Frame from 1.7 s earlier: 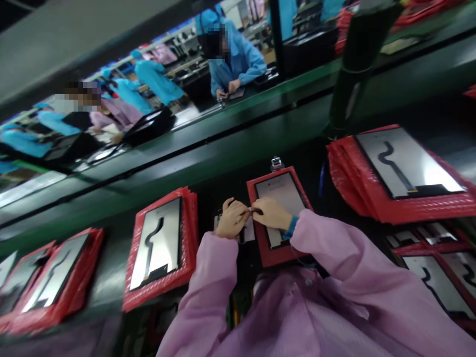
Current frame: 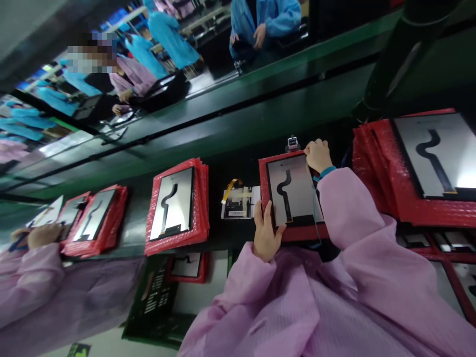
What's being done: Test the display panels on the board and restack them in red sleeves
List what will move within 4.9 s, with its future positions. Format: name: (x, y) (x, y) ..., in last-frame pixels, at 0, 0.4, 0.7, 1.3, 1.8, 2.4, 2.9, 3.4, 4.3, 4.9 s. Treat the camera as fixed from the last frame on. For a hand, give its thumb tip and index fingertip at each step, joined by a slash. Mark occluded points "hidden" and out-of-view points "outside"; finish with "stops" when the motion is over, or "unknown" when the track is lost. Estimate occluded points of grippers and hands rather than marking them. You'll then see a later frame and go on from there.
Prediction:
display panel with black ribbon cable: (295, 190) (295, 183) (285, 183) (169, 201) stops
red bubble sleeve: (293, 196) (292, 189) (282, 188) (172, 208) stops
display panel with black ribbon cable: (439, 156) (439, 156) (439, 156) (439, 156) (439, 156) (432, 170) (319, 188) (302, 187) (298, 194) (298, 194)
red bubble sleeve: (430, 169) (430, 169) (430, 169) (430, 169) (430, 169) (424, 185) (314, 203) (302, 200) (298, 198) (298, 198)
left hand: (283, 222)/(269, 201) (274, 213)/(250, 195) (255, 210)/(257, 206) (152, 217)/(142, 230) (217, 208)/(214, 201) (429, 185)/(404, 173) (304, 207)/(293, 196) (277, 210)/(274, 194) (231, 194)/(238, 181) (241, 176)/(240, 172)
right hand: (306, 148)/(304, 151) (310, 136)/(318, 132) (303, 138)/(307, 137) (284, 161)/(284, 156) (367, 204)/(381, 193) (400, 225)/(397, 218) (358, 211)/(357, 201) (326, 205)/(326, 196) (290, 177)/(288, 174) (288, 176)/(285, 172)

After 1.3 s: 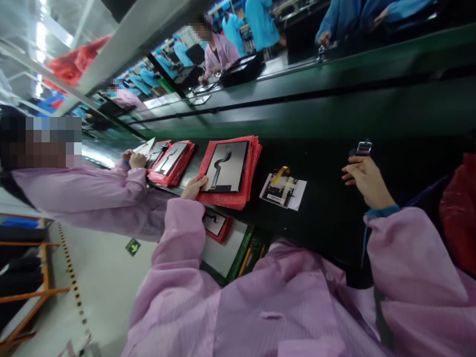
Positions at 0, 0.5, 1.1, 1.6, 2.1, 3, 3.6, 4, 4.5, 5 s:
display panel with black ribbon cable: outside outside outside (382, 210) (358, 201) (349, 207) stops
red bubble sleeve: outside outside outside (369, 224) (352, 214) (348, 209) stops
orange test flex cable: (280, 175) (280, 175) (280, 175) (280, 175) (280, 175) (280, 175) (287, 168) (279, 158) (285, 161) (293, 169)
left hand: (212, 174)/(203, 181) (267, 186)/(266, 180) outside (358, 222)/(345, 207) (322, 213)/(323, 196) (278, 179)/(288, 170) (293, 167)/(292, 163) (289, 157)/(288, 160) (289, 158)/(290, 162) (298, 164)/(298, 167)
right hand: (347, 166)/(349, 161) (454, 256)/outside outside (437, 257)/(435, 245) (385, 232)/(387, 223) (350, 186)/(346, 181) (345, 184)/(341, 178) (332, 199)/(340, 178) (333, 202)/(333, 183) (334, 204)/(331, 183)

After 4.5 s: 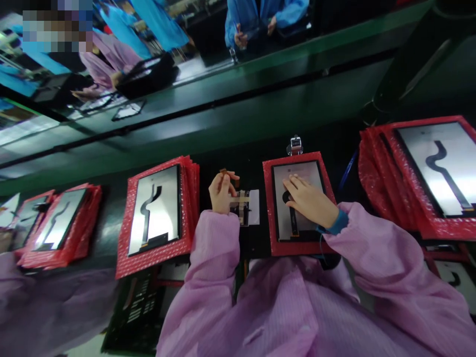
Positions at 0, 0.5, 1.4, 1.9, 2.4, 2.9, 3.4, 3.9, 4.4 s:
orange test flex cable: (227, 175) (239, 180) (244, 188) (243, 189) (244, 188) (243, 189) (243, 187) (247, 193) (247, 193)
left hand: (228, 172)/(233, 174) (240, 176)/(242, 178) (259, 195)/(260, 202) (260, 198)/(261, 205) (262, 198)/(263, 205) (263, 201)/(261, 206) (259, 198)/(260, 196) (247, 220)/(246, 209) (257, 224)/(256, 212)
right hand: (287, 200)/(281, 181) (288, 201)/(279, 182) (269, 201)/(271, 206) (267, 200)/(267, 203) (267, 199)/(267, 202) (267, 201)/(268, 204) (266, 201)/(266, 199) (325, 216)/(325, 204) (323, 223)/(325, 210)

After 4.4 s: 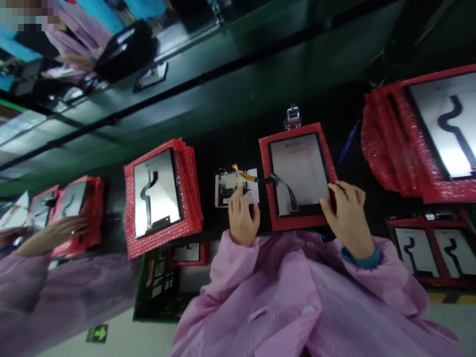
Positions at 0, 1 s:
display panel with black ribbon cable: (300, 175) (253, 175)
left hand: (257, 204)/(255, 193) (241, 169)/(242, 145)
right hand: (323, 198)/(326, 185) (262, 201)/(266, 178)

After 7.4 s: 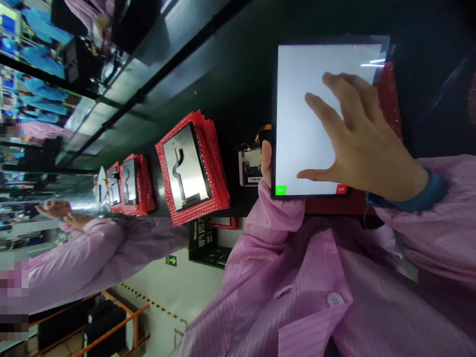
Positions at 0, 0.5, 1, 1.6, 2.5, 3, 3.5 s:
display panel with black ribbon cable: (327, 119) (328, 125) (320, 123) (320, 120) (309, 128) (308, 140) (315, 144)
right hand: (295, 177)/(304, 98) (301, 123)/(270, 129) (295, 123)/(303, 138) (331, 117)/(327, 117) (294, 159)/(293, 107) (282, 268)/(286, 251) (329, 103)/(311, 79)

